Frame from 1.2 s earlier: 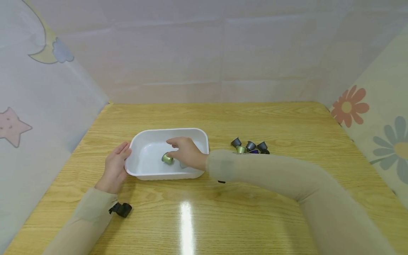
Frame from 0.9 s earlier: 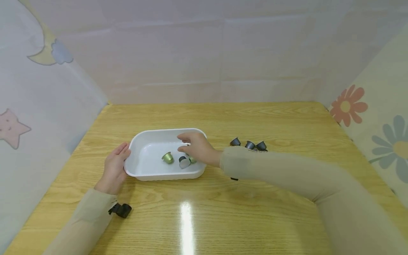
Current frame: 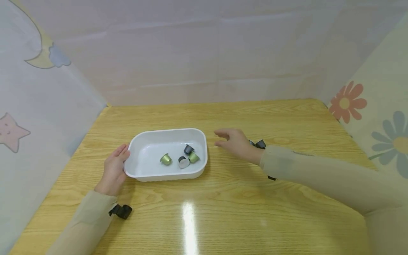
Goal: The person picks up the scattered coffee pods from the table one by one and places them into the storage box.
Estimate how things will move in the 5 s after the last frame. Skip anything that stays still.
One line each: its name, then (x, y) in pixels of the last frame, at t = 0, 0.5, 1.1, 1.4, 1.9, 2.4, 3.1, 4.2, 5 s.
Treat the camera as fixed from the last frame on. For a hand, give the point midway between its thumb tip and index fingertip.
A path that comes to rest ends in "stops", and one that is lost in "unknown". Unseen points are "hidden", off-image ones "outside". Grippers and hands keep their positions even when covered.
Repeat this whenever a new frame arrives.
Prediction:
black coffee pod: hidden hidden hidden hidden (262, 155) (262, 155) (264, 151) (268, 146) (260, 141)
right hand: (218, 138) (233, 136) (246, 140) (249, 140) (259, 140) (268, 144) (265, 151) (270, 144) (261, 139)

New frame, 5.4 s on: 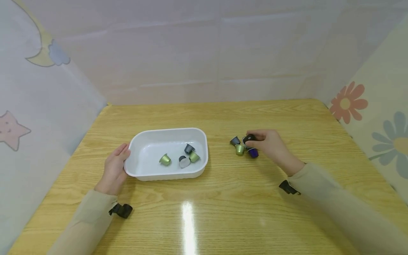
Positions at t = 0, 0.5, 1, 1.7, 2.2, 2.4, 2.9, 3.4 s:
black coffee pod: (249, 140) (231, 142) (217, 143) (199, 139) (185, 137) (181, 137) (176, 138) (172, 140)
right hand: (251, 138) (232, 140) (218, 141) (200, 138) (185, 136) (181, 136) (175, 138) (172, 139)

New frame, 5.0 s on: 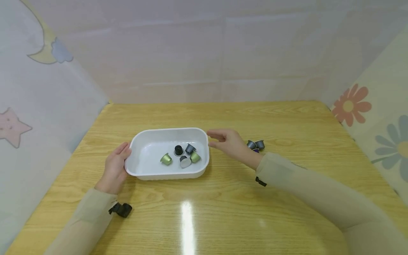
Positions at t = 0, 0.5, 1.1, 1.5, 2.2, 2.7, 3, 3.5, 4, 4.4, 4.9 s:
gray coffee pod: (260, 145) (260, 145) (260, 145) (260, 145) (260, 145) (260, 145) (260, 145) (259, 145) (264, 141) (265, 138) (252, 135)
right hand: (212, 138) (228, 138) (246, 138) (258, 138) (265, 140) (266, 142) (263, 141) (260, 146) (265, 142) (267, 139) (254, 136)

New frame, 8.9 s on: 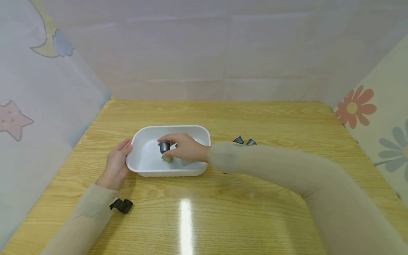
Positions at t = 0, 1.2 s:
gray coffee pod: (164, 147) (154, 163)
right hand: (163, 150) (151, 153)

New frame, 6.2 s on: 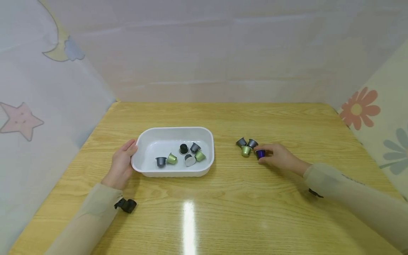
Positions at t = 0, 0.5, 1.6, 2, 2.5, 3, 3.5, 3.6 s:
purple coffee pod: (261, 154) (258, 148) (237, 137) (230, 135) (219, 133) (211, 134) (202, 131) (200, 131)
right hand: (261, 156) (258, 149) (238, 138) (230, 136) (220, 134) (211, 134) (202, 132) (200, 132)

